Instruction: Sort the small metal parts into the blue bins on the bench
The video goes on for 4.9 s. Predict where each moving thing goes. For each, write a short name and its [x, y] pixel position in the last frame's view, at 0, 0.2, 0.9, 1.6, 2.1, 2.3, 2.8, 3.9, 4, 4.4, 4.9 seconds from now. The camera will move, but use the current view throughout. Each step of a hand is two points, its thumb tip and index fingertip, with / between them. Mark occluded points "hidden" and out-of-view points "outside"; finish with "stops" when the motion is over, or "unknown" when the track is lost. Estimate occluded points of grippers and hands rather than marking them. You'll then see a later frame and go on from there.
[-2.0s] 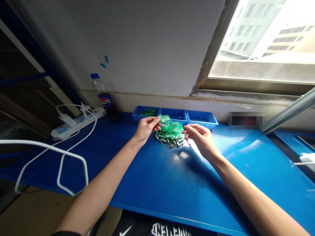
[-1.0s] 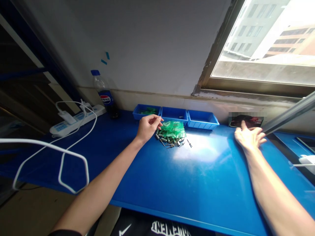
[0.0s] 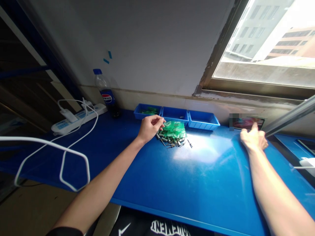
small green plastic bag: hidden hidden hidden hidden hidden hidden hidden hidden hidden [167, 126] [167, 117]
left hand: [166, 119]/[165, 124] [166, 119]/[166, 124] [167, 127]/[169, 126] [166, 126]/[168, 126] [165, 126]/[168, 126] [165, 126]/[168, 126] [166, 126]/[168, 127] [165, 131]/[169, 126] [164, 130]/[168, 125] [161, 128]/[166, 126] [163, 119]/[163, 118]
right hand: [244, 127]/[255, 124] [241, 127]/[249, 123] [239, 128]/[246, 123] [240, 129]/[244, 128] [238, 129]/[245, 124] [234, 129]/[242, 124] [234, 128]/[242, 124] [214, 124]/[214, 120] [198, 129]/[196, 126] [181, 139]/[180, 143] [184, 134]/[182, 133]

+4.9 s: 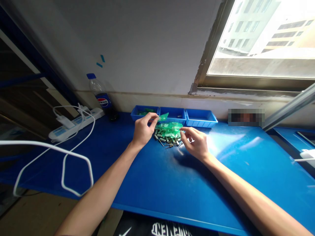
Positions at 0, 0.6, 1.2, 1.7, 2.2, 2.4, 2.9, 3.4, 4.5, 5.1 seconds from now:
small green plastic bag: [163, 117] [174, 127] [151, 112] hidden hidden hidden hidden hidden hidden hidden
small green plastic bag: hidden hidden hidden hidden [176, 125] [176, 126] [150, 108] [148, 112] hidden hidden
left hand: [160, 119]/[160, 119] [173, 130]/[171, 127] [148, 114]/[147, 115] [164, 120]/[165, 123] [174, 129]/[172, 130] [174, 129]/[168, 127] [150, 111]/[150, 115] [159, 114]/[159, 120] [162, 119]/[161, 123] [160, 126]/[163, 119]
right hand: [181, 134]/[180, 132] [180, 130]/[179, 129] [181, 130]/[180, 127] [183, 128]/[178, 126] [182, 126]/[183, 123] [183, 126]/[183, 125] [180, 135]/[178, 126] [185, 140]/[176, 133] [186, 126]/[187, 126] [185, 127]/[185, 127]

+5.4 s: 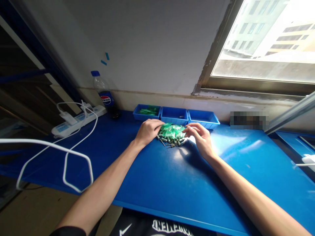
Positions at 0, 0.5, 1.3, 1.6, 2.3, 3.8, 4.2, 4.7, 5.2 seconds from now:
small green plastic bag: [166, 127] [170, 118] [154, 108] [154, 108] [154, 108] hidden hidden hidden hidden
small green plastic bag: hidden hidden hidden hidden hidden [167, 129] [170, 123] [153, 108] hidden
left hand: [161, 125]/[165, 124] [168, 120]/[166, 116] [154, 120]/[156, 116] [161, 127]/[166, 122] [171, 124]/[169, 120] [163, 126]/[169, 123] [169, 121]/[167, 118] [146, 111]/[152, 107] [154, 119]/[160, 118]
right hand: [188, 128]/[187, 128] [174, 123]/[173, 120] [178, 123]/[178, 124] [177, 124]/[177, 124] [175, 126]/[174, 123] [180, 122]/[180, 123] [175, 127]/[175, 122] [177, 125]/[177, 120] [180, 133]/[174, 127]

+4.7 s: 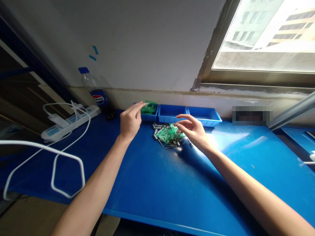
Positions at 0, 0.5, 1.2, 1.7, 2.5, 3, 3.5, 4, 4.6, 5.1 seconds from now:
small green plastic bag: hidden hidden [171, 130] [172, 122] [149, 107] hidden hidden hidden hidden hidden
small green plastic bag: hidden hidden hidden hidden [177, 133] [181, 135] [179, 127] [174, 121] [156, 111] [150, 108]
left hand: [142, 110]/[148, 106] [151, 119]/[158, 118] [165, 130]/[170, 125] [171, 126]/[169, 124] [146, 118]/[151, 111] [161, 128]/[167, 127] [166, 127]/[171, 121] [172, 126]/[169, 123] [154, 114]/[153, 113] [151, 117]/[157, 113]
right hand: [175, 125]/[176, 119] [179, 133]/[173, 126] [178, 131]/[172, 125] [175, 124]/[180, 118] [177, 125]/[177, 124] [179, 138]/[172, 134] [179, 128]/[173, 126] [181, 120]/[183, 115] [179, 121]/[180, 117] [174, 131]/[172, 125]

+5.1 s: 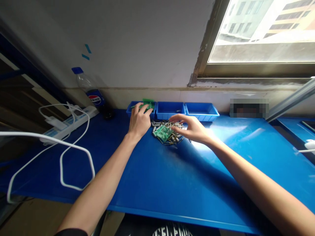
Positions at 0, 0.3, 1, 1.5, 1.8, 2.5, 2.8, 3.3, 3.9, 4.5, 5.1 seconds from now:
small green plastic bag: [163, 133] [161, 134] [167, 121] [148, 106] hidden hidden hidden hidden hidden hidden hidden
thin metal pin: [189, 139] [189, 139] [189, 139] [189, 139] [189, 139] [189, 139] [189, 139] [190, 136] [185, 126] [183, 119] hidden
left hand: [149, 115]/[155, 111] [164, 142]/[168, 130] [165, 120]/[165, 119] [142, 106]/[147, 102] [133, 109]/[138, 105] [180, 113]/[183, 115] [191, 106]/[191, 109] [176, 123]/[177, 125] [180, 126]/[183, 125] [178, 121]/[178, 123] [166, 124]/[170, 127]
right hand: [172, 127]/[170, 121] [172, 129]/[168, 124] [173, 123]/[173, 119] [175, 119]/[174, 117] [177, 117]/[175, 116] [185, 119]/[185, 122] [194, 124]/[193, 125] [192, 140]/[195, 135] [193, 134]/[191, 132] [187, 120]/[184, 120] [188, 109]/[189, 111]

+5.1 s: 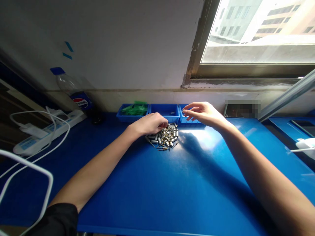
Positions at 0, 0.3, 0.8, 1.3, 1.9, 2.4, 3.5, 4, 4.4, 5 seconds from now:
small metal part: hidden hidden hidden [164, 121] [173, 121] [189, 109] hidden hidden hidden hidden
left hand: [160, 128]/[164, 131] [159, 127]/[163, 130] [159, 125]/[163, 127] [164, 121]/[167, 121] [172, 121]/[171, 119] [160, 128]/[164, 130] [159, 127]/[165, 131] [160, 127]/[162, 130] [162, 130]/[166, 128] [161, 127]/[165, 123]
right hand: [182, 112]/[183, 113] [181, 115]/[182, 115] [179, 119]/[179, 118] [177, 126]/[175, 122] [174, 122]/[173, 121] [190, 111]/[189, 110] [183, 115]/[182, 116] stops

